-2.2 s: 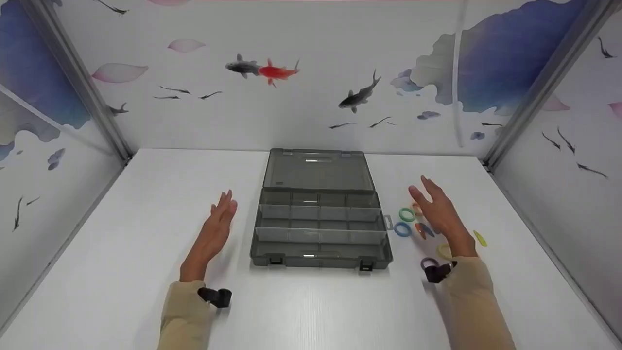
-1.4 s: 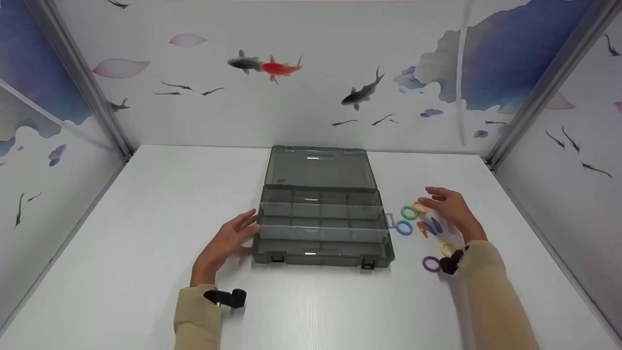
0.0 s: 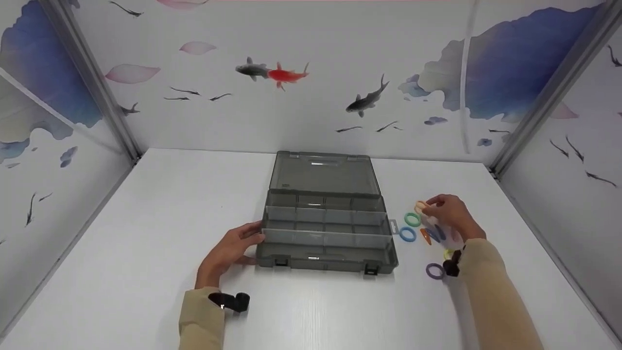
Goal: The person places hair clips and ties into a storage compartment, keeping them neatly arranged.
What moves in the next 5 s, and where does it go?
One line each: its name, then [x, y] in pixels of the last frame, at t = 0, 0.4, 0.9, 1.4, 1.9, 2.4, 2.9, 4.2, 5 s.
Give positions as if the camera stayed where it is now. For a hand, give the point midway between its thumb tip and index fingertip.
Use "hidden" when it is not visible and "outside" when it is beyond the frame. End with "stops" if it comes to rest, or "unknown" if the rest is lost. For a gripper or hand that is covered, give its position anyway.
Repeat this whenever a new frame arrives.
peach hair tie: [422, 207] [414, 186] [389, 167] [354, 158] [318, 163] [286, 182] [278, 197] [280, 209] [280, 209]
right hand: [428, 208] [419, 191] [395, 171] [362, 164] [326, 169] [294, 187] [284, 201] [354, 194] [403, 193]

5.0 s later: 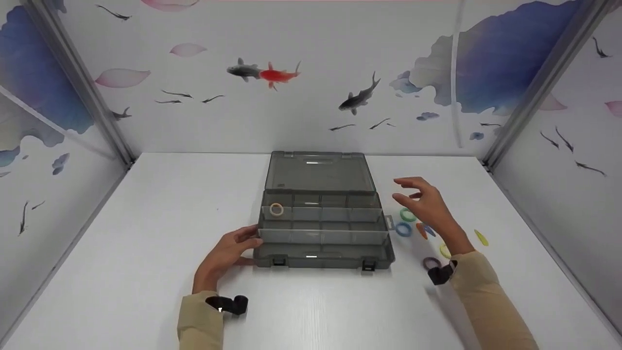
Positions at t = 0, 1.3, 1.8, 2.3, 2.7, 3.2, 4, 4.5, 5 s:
green hair tie: [407, 215] [408, 214] [407, 211] [403, 187] [384, 175] [347, 166] [296, 183] [292, 197] [292, 208]
right hand: [397, 189] [411, 215] [410, 213] [406, 191] [388, 180] [353, 171] [304, 188] [298, 199] [296, 200]

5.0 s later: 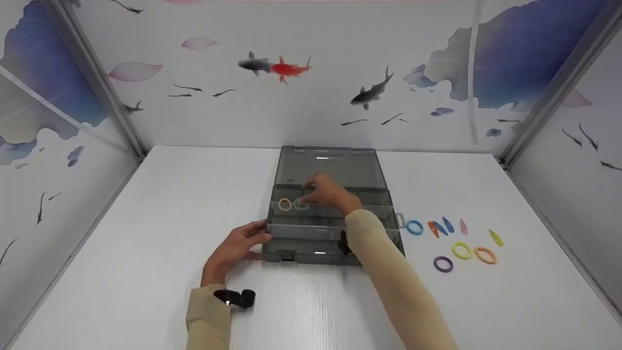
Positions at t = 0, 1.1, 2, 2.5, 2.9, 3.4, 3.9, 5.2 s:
blue hair tie: [415, 227] [415, 227] [415, 227] [415, 227] [415, 227] [416, 228] [415, 227] [403, 193]
right hand: [306, 196] [340, 193] [408, 194] [421, 210] [419, 221] [418, 228] [418, 228] [406, 194]

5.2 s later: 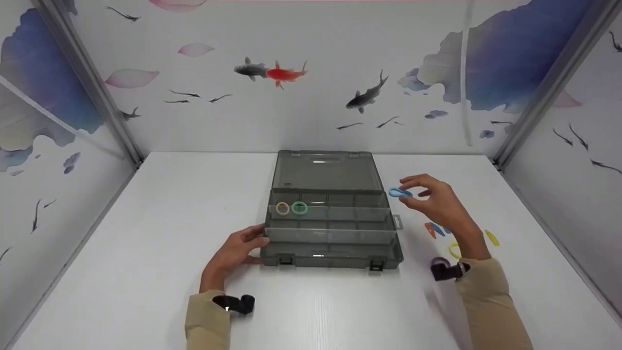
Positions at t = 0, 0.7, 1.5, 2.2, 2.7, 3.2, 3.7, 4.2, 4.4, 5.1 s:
blue hair tie: [399, 193] [342, 176] [317, 192] [314, 198] [316, 206] stops
right hand: [403, 195] [347, 180] [323, 195] [320, 199] [321, 200] [327, 192] [348, 197] [386, 208] [399, 216] [437, 232]

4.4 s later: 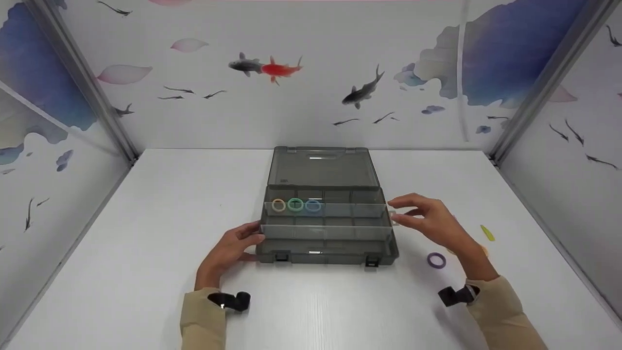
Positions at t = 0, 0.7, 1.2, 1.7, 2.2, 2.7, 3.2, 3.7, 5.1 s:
purple hair tie: [436, 260] [436, 260] [436, 260] [436, 260] [436, 260] [432, 254] [430, 241] [416, 223] [345, 187]
right hand: [394, 213] [433, 228] [435, 245] [437, 256] [437, 259] [435, 256] [433, 243] [420, 226] [352, 191]

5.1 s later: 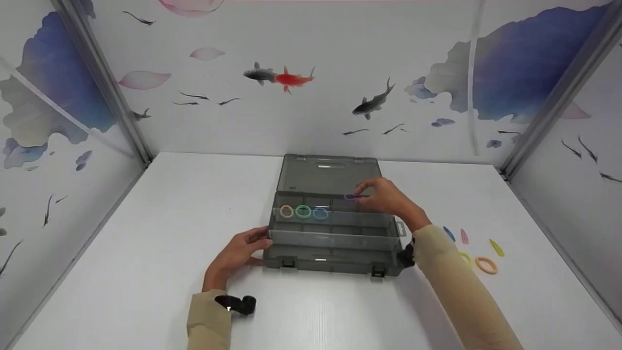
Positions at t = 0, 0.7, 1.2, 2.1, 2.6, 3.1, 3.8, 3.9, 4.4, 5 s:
purple hair tie: [353, 196] [338, 203] [337, 204] [343, 218] stops
right hand: [360, 201] [347, 204] [345, 205] [355, 198] [387, 209] [434, 220] [469, 242] [469, 244] [465, 257] [463, 263]

